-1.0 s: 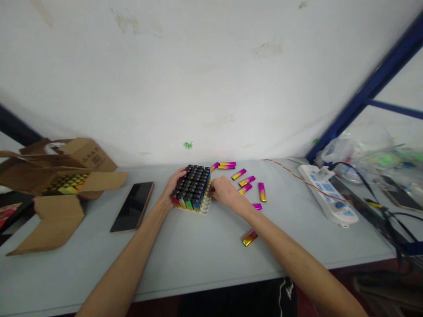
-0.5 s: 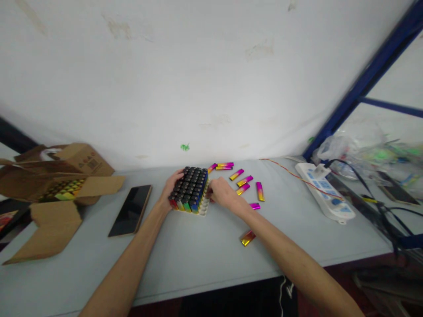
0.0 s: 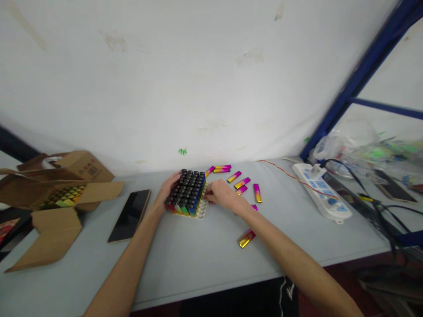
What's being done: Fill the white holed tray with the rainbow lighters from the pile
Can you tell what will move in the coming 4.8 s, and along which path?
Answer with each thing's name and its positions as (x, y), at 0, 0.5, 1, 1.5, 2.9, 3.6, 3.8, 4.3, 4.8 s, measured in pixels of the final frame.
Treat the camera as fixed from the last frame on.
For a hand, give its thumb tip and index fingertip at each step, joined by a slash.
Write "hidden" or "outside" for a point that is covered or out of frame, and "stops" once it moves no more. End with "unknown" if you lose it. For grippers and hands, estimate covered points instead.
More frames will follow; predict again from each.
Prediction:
pink and gold lighter: (210, 171) (209, 171) (226, 181) (226, 179) (213, 198) (212, 198) (218, 199) (212, 173) (208, 179)
pink and gold lighter: hidden hidden hidden (222, 191) (230, 187) stops
pink and gold lighter: (257, 193) (257, 193) (244, 199) (243, 203) stops
pink and gold lighter: (248, 239) (248, 239) (248, 239) (248, 217) stops
left hand: (180, 175)/(183, 171) (176, 176)/(181, 170) (244, 226)/(247, 206) (248, 220)/(244, 196) (214, 188)/(214, 205) (212, 187)/(214, 203) (220, 185)/(223, 195) (217, 171)/(216, 171) (209, 176)/(211, 177)
right hand: (207, 196)/(207, 199) (209, 176)/(207, 171) (232, 180)/(227, 178) (236, 175)/(232, 176) (238, 176)/(238, 181) (238, 177)/(238, 181) (236, 179)/(235, 181) stops

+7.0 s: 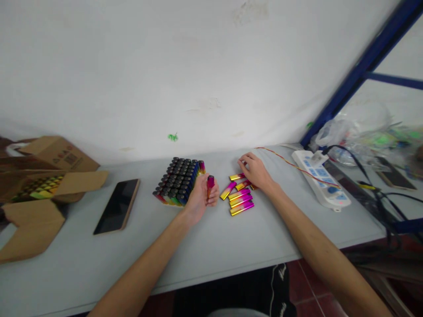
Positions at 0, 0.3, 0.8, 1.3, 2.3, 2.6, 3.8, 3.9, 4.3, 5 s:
pink and gold lighter: (210, 184) (211, 188) (210, 187) (211, 185) (201, 170) stops
pink and gold lighter: (228, 190) (228, 190) (228, 190) (228, 190) (228, 190) (228, 190) (232, 185) (230, 185) (221, 178) (212, 187)
left hand: (212, 174)/(212, 192) (212, 180)/(213, 193) (212, 179)/(212, 192) (211, 172)/(215, 188) (201, 169)/(204, 172) (203, 168)/(205, 173) (233, 183)/(227, 185) (232, 184)/(227, 186) (228, 177)/(226, 177) (215, 178)/(214, 191)

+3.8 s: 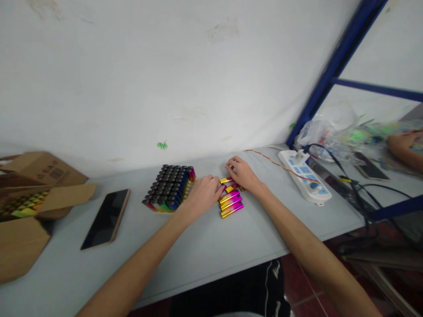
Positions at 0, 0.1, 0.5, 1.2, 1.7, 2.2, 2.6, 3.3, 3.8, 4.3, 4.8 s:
pink and gold lighter: (221, 188) (220, 188) (210, 183) (201, 192) (198, 183) (188, 178) stops
pink and gold lighter: (227, 180) (227, 180) (227, 180) (227, 180) (227, 180) (227, 180) (227, 180) (233, 179) (208, 179) (200, 189) (198, 190)
left hand: (222, 186)/(217, 189) (222, 188)/(217, 190) (216, 181)/(215, 181) (204, 183)/(204, 196) (202, 170)/(203, 173) (188, 177)/(192, 179) (189, 178)/(193, 182) (230, 181)/(232, 180) (216, 181)/(213, 183) (202, 177)/(202, 198) (201, 182)/(200, 198)
right hand: (227, 167)/(225, 169) (227, 166)/(225, 169) (227, 166)/(226, 169) (227, 168)/(226, 170) (227, 168)/(225, 170) (226, 168)/(224, 171) (226, 168)/(224, 170) (240, 153)/(237, 155) (237, 155)/(235, 157) (233, 159)/(232, 161) (231, 161)/(231, 163)

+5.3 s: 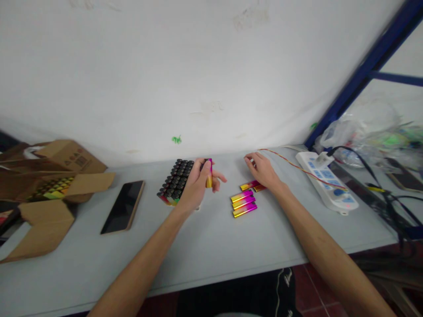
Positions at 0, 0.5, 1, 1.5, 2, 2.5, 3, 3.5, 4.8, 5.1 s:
pink and gold lighter: (210, 173) (201, 174) (201, 177) (204, 175) (204, 175) (204, 175) (204, 175) hidden hidden hidden
pink and gold lighter: (242, 195) (242, 195) (242, 195) (243, 196) (233, 186) (214, 188) (214, 188) (208, 175) (203, 179) (203, 177)
left hand: (214, 161)/(212, 167) (202, 177)/(204, 176) (201, 178)/(204, 180) (240, 192)/(238, 192) (237, 189)/(238, 188) (215, 178)/(215, 195) (217, 176)/(218, 193) (215, 174)/(215, 172) (205, 180)/(209, 178) (235, 188)/(237, 187)

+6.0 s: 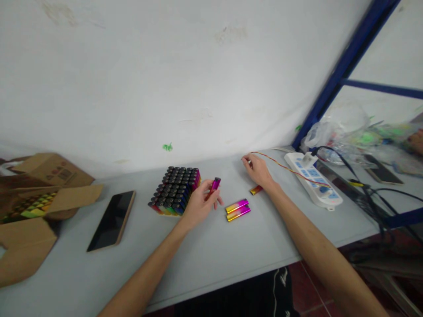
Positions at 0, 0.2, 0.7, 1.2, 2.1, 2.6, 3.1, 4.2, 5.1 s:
pink and gold lighter: (214, 187) (209, 190) (206, 197) (204, 193) (194, 194) (195, 190) (195, 190) (195, 190) hidden
pink and gold lighter: (237, 206) (237, 206) (237, 206) (237, 206) (237, 206) (237, 206) (228, 204) (208, 201) (192, 196)
left hand: (223, 191)/(219, 188) (217, 188)/(215, 192) (208, 189)/(208, 203) (205, 180)/(211, 193) (194, 194)/(195, 193) (210, 196)/(213, 191) (232, 205)/(233, 207) (211, 194)/(209, 208) (193, 197)/(194, 195)
right hand: (243, 160)/(242, 163) (241, 162)/(240, 164) (235, 165)/(234, 168) (235, 165)/(234, 168) (233, 166)/(232, 169) (233, 163)/(233, 168) (237, 159)/(235, 166) (237, 161)/(237, 167) (235, 163)/(235, 169)

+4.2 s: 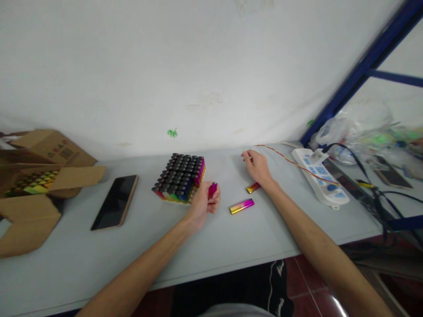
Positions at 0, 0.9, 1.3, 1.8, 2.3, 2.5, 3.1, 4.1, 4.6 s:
pink and gold lighter: (212, 190) (196, 184) (196, 186) (195, 186) (197, 183) (197, 183) (197, 183) (197, 183) hidden
pink and gold lighter: (254, 188) (254, 188) (254, 188) (254, 188) (254, 188) (257, 185) (224, 181) (213, 185) (212, 175)
left hand: (216, 183)/(213, 197) (197, 185)/(198, 183) (195, 185)/(198, 185) (196, 185)/(199, 185) (240, 191)/(239, 188) (259, 189)/(253, 185) (228, 185)/(226, 182) (223, 181)/(215, 194) (221, 171)/(216, 176)
right hand: (243, 152)/(242, 159) (241, 154)/(239, 160) (242, 154)/(241, 160) (241, 154)/(241, 160) (253, 145)/(248, 153) (258, 143)/(252, 150) (252, 146)/(249, 155) (247, 151)/(246, 158) (246, 151)/(244, 157)

